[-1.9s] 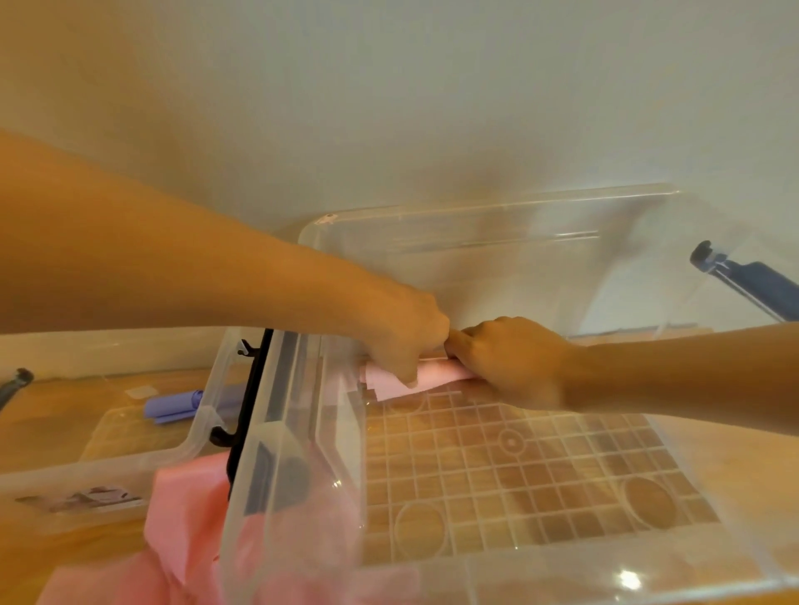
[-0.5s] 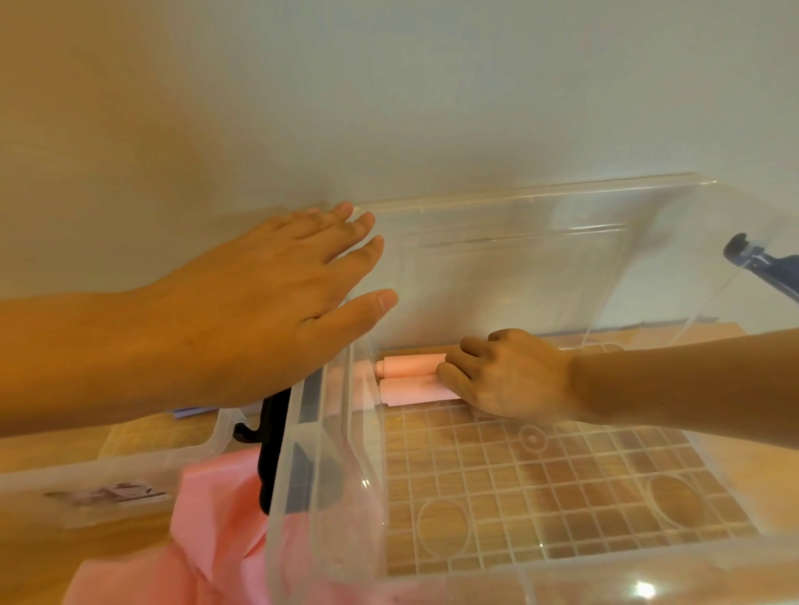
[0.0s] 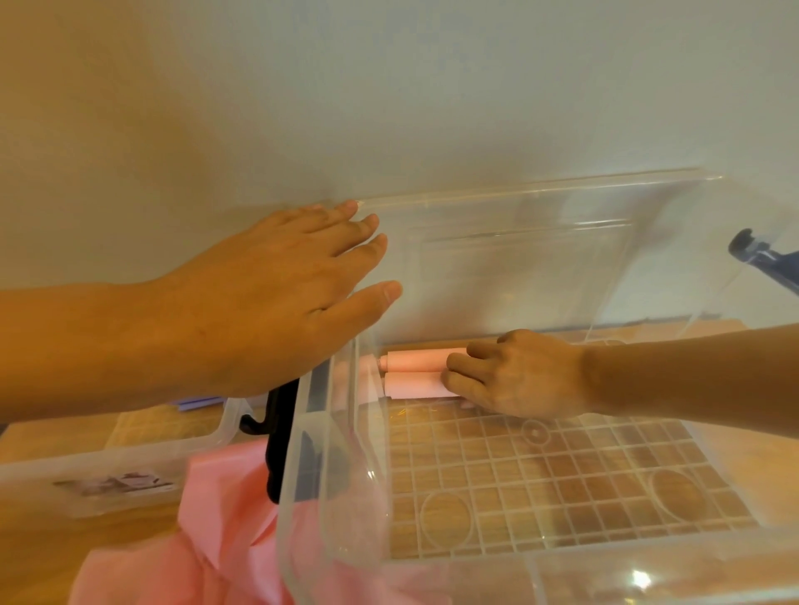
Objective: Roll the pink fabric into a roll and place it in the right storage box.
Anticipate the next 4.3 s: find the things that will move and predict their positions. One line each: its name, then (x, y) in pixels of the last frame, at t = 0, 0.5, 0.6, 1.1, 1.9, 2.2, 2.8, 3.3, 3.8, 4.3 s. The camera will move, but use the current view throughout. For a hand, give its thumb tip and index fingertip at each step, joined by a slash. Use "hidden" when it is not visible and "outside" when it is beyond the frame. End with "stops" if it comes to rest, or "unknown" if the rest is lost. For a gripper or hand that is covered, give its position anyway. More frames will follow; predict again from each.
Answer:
rolled pink fabric: (443, 384) (446, 383) (445, 385) (460, 390) stops
long pale pink fabric strip: (343, 584) (343, 584) (343, 584) (343, 584) (343, 584) (343, 584) (343, 584) outside outside hidden
crumpled darker pink fabric: (231, 536) (231, 536) (231, 536) (231, 536) (231, 536) (231, 536) (231, 536) (285, 567) outside outside
left hand: (397, 275)/(403, 221) (397, 274)/(406, 220) (397, 279)/(406, 221) (405, 289)/(403, 220) unknown
right hand: (461, 389)/(459, 378) (460, 378)/(456, 370) (463, 385)/(457, 376) (459, 359)/(444, 319) unknown

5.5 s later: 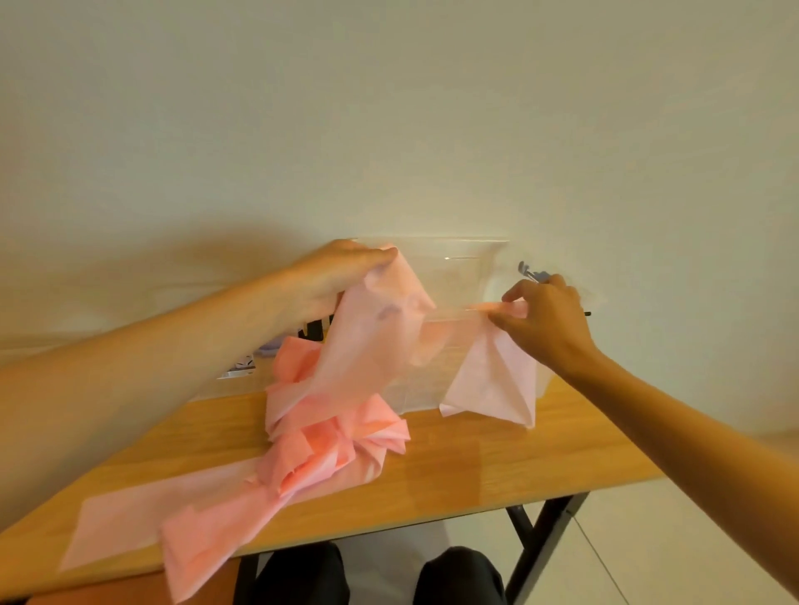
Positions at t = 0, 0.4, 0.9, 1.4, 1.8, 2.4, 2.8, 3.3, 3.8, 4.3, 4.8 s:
long pale pink fabric strip: (387, 318) (392, 290) (396, 272) (422, 251) (435, 269) (427, 282) (421, 282) (369, 225) (369, 206) (382, 177) (376, 236)
crumpled darker pink fabric: (318, 449) (318, 449) (318, 449) (318, 449) (318, 449) (318, 449) (318, 449) (309, 447) (298, 443) (284, 479) (274, 508)
left hand: (396, 254)/(399, 265) (392, 231)/(399, 232) (391, 203)/(393, 205) (405, 227)/(416, 204) (423, 223)/(431, 237) (423, 272)/(382, 242) (425, 346)/(419, 349) (368, 180)/(381, 147) (360, 217)/(368, 181) (329, 177)/(339, 167) (340, 140)/(367, 120)
right hand: (493, 311)/(505, 301) (521, 216)/(511, 216) (458, 265)/(443, 287) (471, 226)/(451, 216) (460, 163)/(452, 169) (475, 173)/(467, 199) (467, 131)/(457, 143) (455, 208)/(396, 243) (390, 178)/(381, 169) (416, 60)/(412, 63) (450, 120)/(415, 142)

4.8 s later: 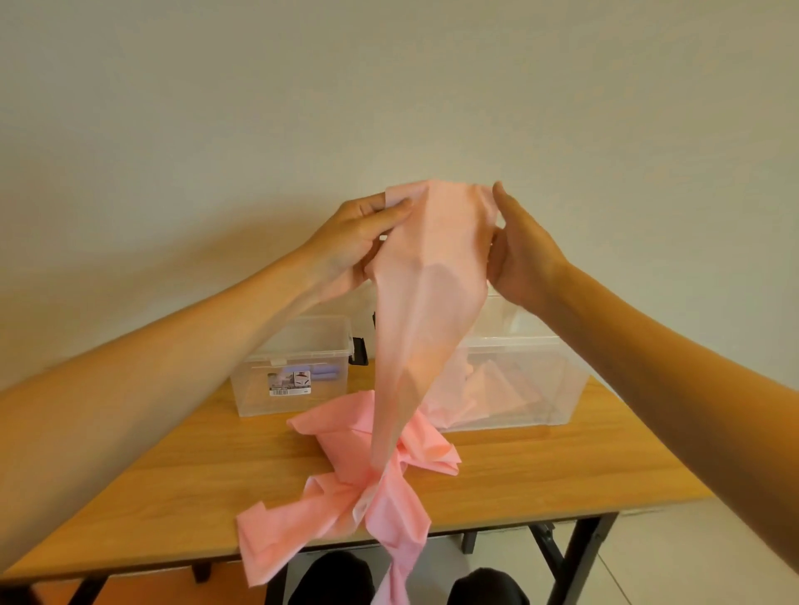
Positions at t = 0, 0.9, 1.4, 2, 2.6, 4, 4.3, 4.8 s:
long pale pink fabric strip: (431, 274) (500, 319) (486, 347) (510, 375) (469, 415) (449, 438) (450, 431) (456, 432)
crumpled darker pink fabric: (368, 468) (392, 477) stops
left hand: (411, 206)/(431, 193) (477, 331)/(482, 274) (487, 362)/(485, 350) (504, 437)/(512, 410) (452, 370)/(470, 346) (440, 477)/(385, 377) (430, 418)/(437, 390) (403, 491)/(430, 403)
right hand: (489, 191)/(460, 205) (505, 232)/(489, 228) (503, 285)/(483, 258) (523, 296)/(509, 286) (502, 433)/(488, 414) (497, 432)/(511, 401) (497, 416)/(494, 410) (535, 490)/(501, 419)

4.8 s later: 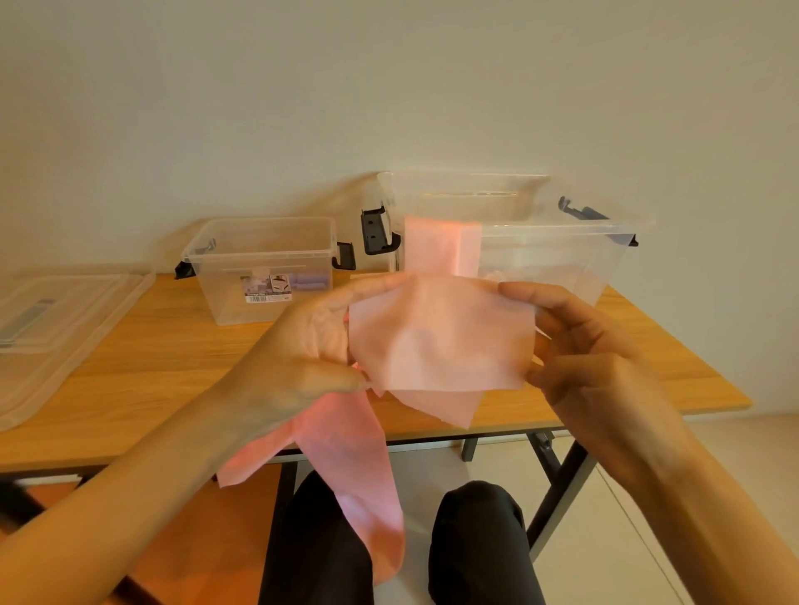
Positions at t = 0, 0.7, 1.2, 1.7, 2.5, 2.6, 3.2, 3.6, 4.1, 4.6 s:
long pale pink fabric strip: (443, 324) (441, 344) (437, 363) (436, 377) (435, 379) (436, 378) (435, 389) stops
left hand: (378, 390)/(412, 290) (392, 374)/(400, 339) (377, 384)/(382, 376) (379, 408)/(375, 403) (398, 451)/(390, 373) (385, 446)/(389, 372) (371, 409)/(370, 411) (373, 418)/(362, 439) (376, 401)/(368, 395) (383, 428)/(389, 393)
right hand: (537, 390)/(500, 306) (498, 372)/(483, 343) (508, 376)/(498, 388) (497, 397)/(497, 399) (501, 392)/(510, 405) (503, 391)/(510, 401) (505, 402)/(520, 417) (500, 412)/(514, 409) (520, 394)/(516, 391) (515, 419)/(509, 388)

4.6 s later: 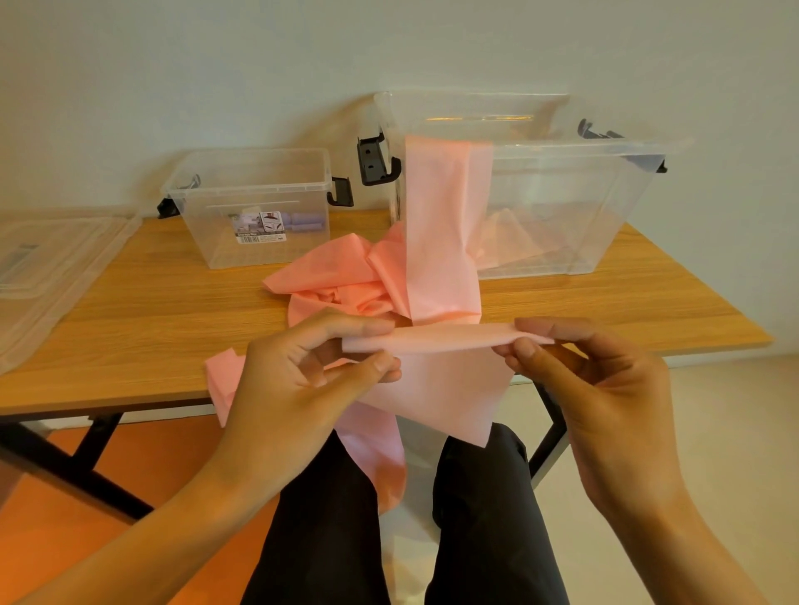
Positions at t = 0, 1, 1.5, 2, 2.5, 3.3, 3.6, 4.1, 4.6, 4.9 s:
long pale pink fabric strip: (444, 327) (445, 324) (444, 350) (443, 350) (444, 348) (444, 352) (445, 354) (443, 351) (440, 361) (441, 364)
left hand: (384, 363)/(391, 328) (379, 341)/(397, 332) (383, 380)/(392, 373) (381, 366)/(371, 354) (386, 373)/(390, 348) (388, 371)/(373, 373) (381, 360)/(381, 339) (377, 373)/(385, 362) (379, 392)/(360, 366) (374, 391)/(390, 373)
right hand: (528, 352)/(522, 321) (550, 335)/(553, 353) (525, 378)/(547, 376) (538, 368)/(524, 360) (530, 393)/(525, 361) (530, 389)/(546, 405) (522, 395)/(520, 388) (512, 400)/(506, 380) (505, 408)/(523, 417) (509, 413)/(501, 397)

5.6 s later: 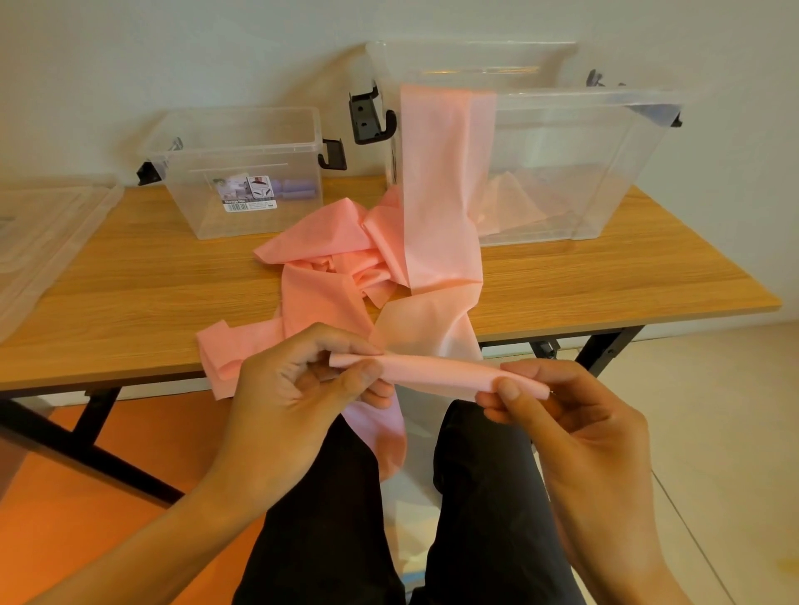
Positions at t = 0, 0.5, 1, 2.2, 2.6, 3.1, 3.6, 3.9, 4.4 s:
left hand: (372, 370)/(382, 357) (381, 380)/(371, 372) (382, 387)/(387, 360) (379, 383)/(374, 396) (372, 382)/(366, 360) (393, 390)/(383, 381) (383, 391)/(388, 368) (382, 388)/(357, 406) (380, 381)/(354, 367)
right hand: (509, 394)/(505, 369) (511, 387)/(516, 382) (511, 389)/(494, 385) (494, 394)/(481, 405) (475, 408)/(467, 393) (488, 396)/(478, 402) (479, 398)/(466, 402) (480, 401)/(474, 427) (475, 414)/(472, 403)

